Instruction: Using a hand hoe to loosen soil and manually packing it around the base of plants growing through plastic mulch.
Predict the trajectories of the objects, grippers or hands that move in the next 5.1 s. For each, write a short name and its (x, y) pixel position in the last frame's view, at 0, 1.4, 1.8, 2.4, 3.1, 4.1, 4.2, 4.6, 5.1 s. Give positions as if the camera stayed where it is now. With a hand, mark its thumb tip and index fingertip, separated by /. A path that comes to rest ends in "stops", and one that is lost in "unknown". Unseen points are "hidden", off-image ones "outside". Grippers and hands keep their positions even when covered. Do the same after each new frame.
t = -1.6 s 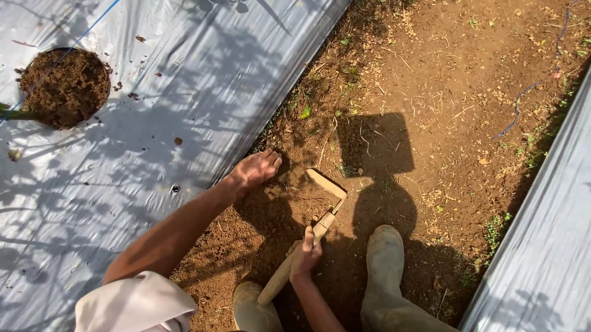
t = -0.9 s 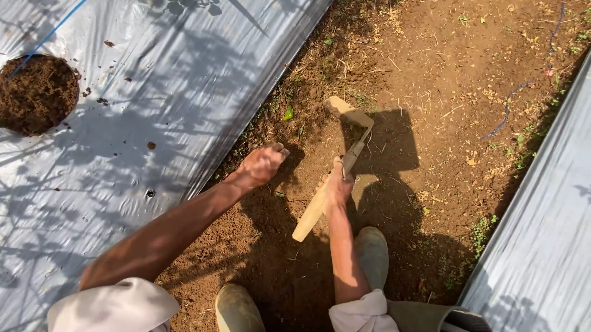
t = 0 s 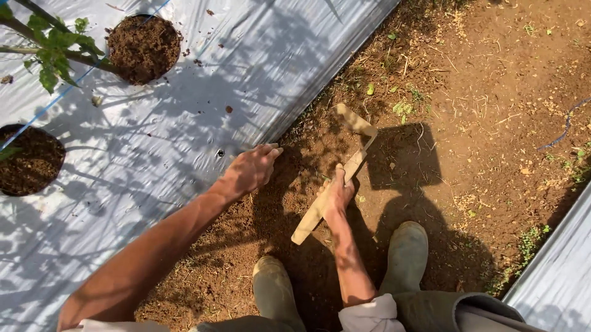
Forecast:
wooden-handled hand hoe: (349, 170) (393, 122) (347, 192) (398, 152) (401, 137) (363, 131) (364, 133) (356, 131) (356, 135)
left hand: (266, 153)/(270, 141) (279, 156)/(287, 152) (338, 137)/(330, 152) (365, 134)/(367, 139) (340, 141)/(333, 145) (318, 97)/(339, 85) (314, 97)/(327, 80) (336, 87)/(355, 78) (338, 92)/(355, 71)
right hand: (344, 174)/(339, 181) (381, 125)/(378, 136) (344, 186)/(336, 195) (395, 154)/(394, 169) (397, 135)/(390, 147) (357, 130)/(358, 141) (360, 129)/(360, 146) (354, 124)/(352, 146) (351, 132)/(341, 143)

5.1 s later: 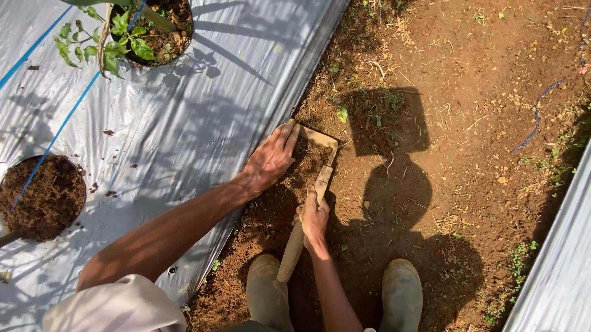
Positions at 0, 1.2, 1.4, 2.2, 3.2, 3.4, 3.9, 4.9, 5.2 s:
wooden-handled hand hoe: (319, 188) (372, 201) (381, 201) (383, 201) (325, 204) (333, 189) (337, 193) (354, 187) (356, 189)
left hand: (288, 150)/(301, 125) (353, 101)/(388, 98) (357, 112)/(395, 105) (368, 133)/(378, 130) (290, 213)/(291, 192) (293, 212)/(291, 194) (302, 209)/(291, 194) (322, 196)/(304, 179) (325, 183)/(308, 165)
right hand: (312, 188)/(306, 198) (365, 199)/(356, 207) (372, 198)/(364, 206) (371, 203)/(364, 211) (319, 205)/(329, 211) (327, 196)/(338, 200) (334, 202)/(336, 203) (346, 193)/(360, 191) (347, 193)/(363, 192)

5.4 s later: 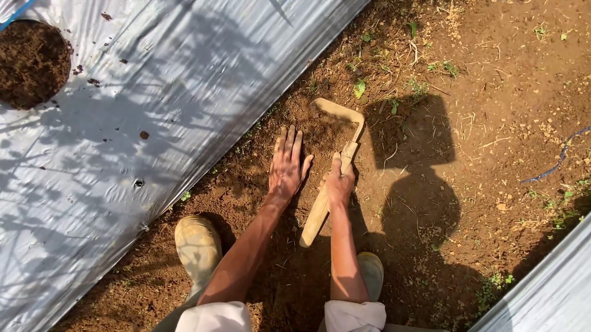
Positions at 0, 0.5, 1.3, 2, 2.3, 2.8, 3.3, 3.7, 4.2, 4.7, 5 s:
wooden-handled hand hoe: (344, 162) (333, 187) (314, 171) (316, 170) (307, 177) (302, 178) (309, 176) (362, 160) (365, 158) (341, 159) (338, 141)
left hand: (313, 155)/(301, 131) (332, 162)/(314, 129) (286, 166)/(293, 154) (283, 182)/(267, 159) (283, 174)/(250, 160) (285, 176)/(258, 162) (289, 172)/(250, 162) (314, 159)/(275, 145) (321, 146)/(316, 115) (244, 133)/(277, 133) (216, 154)/(258, 149)
right hand: (336, 161)/(348, 169) (327, 184)/(339, 192) (305, 168)/(320, 177) (307, 174)/(321, 178) (300, 181)/(313, 180) (294, 186)/(308, 182) (303, 183)/(309, 180) (351, 167)/(356, 164) (357, 157)/(362, 159) (335, 159)/(345, 167) (326, 141)/(341, 148)

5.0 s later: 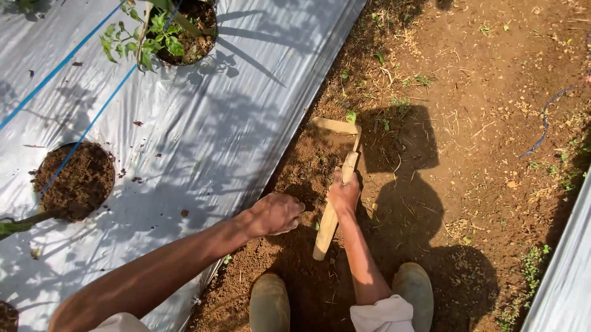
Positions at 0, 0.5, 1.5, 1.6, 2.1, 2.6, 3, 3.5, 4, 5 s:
wooden-handled hand hoe: (347, 170) (354, 150) (359, 202) (345, 211) (345, 195) (371, 201) (344, 216) (336, 199) (330, 195) (331, 209)
left hand: (252, 214)/(288, 199) (266, 203)/(289, 192) (284, 185)/(319, 161) (292, 178)/(321, 166) (270, 180)/(307, 168) (325, 196)/(338, 187) (292, 170)/(314, 166) (288, 175)/(299, 172) (285, 172)/(302, 171) (291, 221)/(309, 204)
right hand: (338, 173)/(351, 175) (343, 152)/(342, 158) (349, 203)/(346, 206) (335, 217)/(333, 221) (338, 198)/(339, 199) (358, 198)/(367, 199) (335, 214)/(337, 220) (327, 200)/(326, 203) (320, 194)/(324, 197) (322, 213)/(327, 213)

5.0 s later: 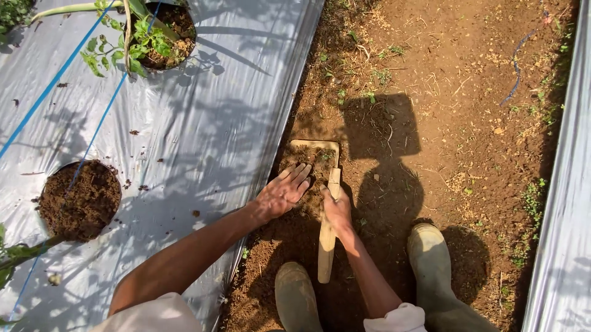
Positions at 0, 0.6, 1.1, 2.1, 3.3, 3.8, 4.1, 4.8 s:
wooden-handled hand hoe: (333, 185) (387, 202) (354, 194) (346, 160) (332, 148) (332, 152) (333, 174) (350, 177)
left hand: (299, 200)/(313, 180) (319, 182)/(341, 145) (305, 152)/(314, 145) (289, 174)/(302, 157) (308, 173)/(298, 149) (310, 171)/(298, 147) (316, 162)/(299, 135) (316, 166)/(302, 141)
right hand: (326, 191)/(331, 191) (377, 197)/(376, 198) (351, 197)/(350, 203) (341, 162)/(350, 167) (327, 150)/(331, 158) (329, 155)/(334, 159) (328, 173)/(330, 175) (345, 179)/(343, 183)

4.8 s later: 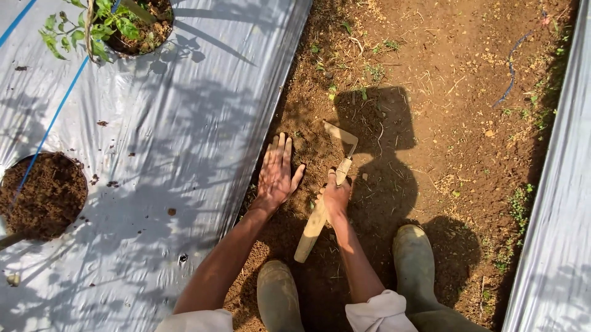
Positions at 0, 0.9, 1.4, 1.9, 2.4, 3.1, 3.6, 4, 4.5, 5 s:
wooden-handled hand hoe: (339, 176) (351, 180) (344, 184) (342, 183) (341, 189) (341, 196) (329, 196) (348, 184) (329, 161) (343, 171)
left hand: (304, 164)/(290, 138) (283, 149)/(291, 135) (289, 155)/(293, 141) (304, 161)/(302, 147) (329, 174)/(329, 154) (278, 150)/(309, 141) (310, 164)/(304, 145) (302, 161)/(289, 140) (295, 179)/(282, 158) (323, 175)/(299, 150)
right hand: (334, 178)/(332, 181) (346, 183)/(346, 185) (336, 187)/(338, 188) (334, 181)/(346, 185) (335, 190)/(344, 196) (335, 193)/(333, 200) (323, 192)/(322, 198) (340, 182)/(354, 187) (328, 162)/(336, 165) (337, 176)/(346, 172)

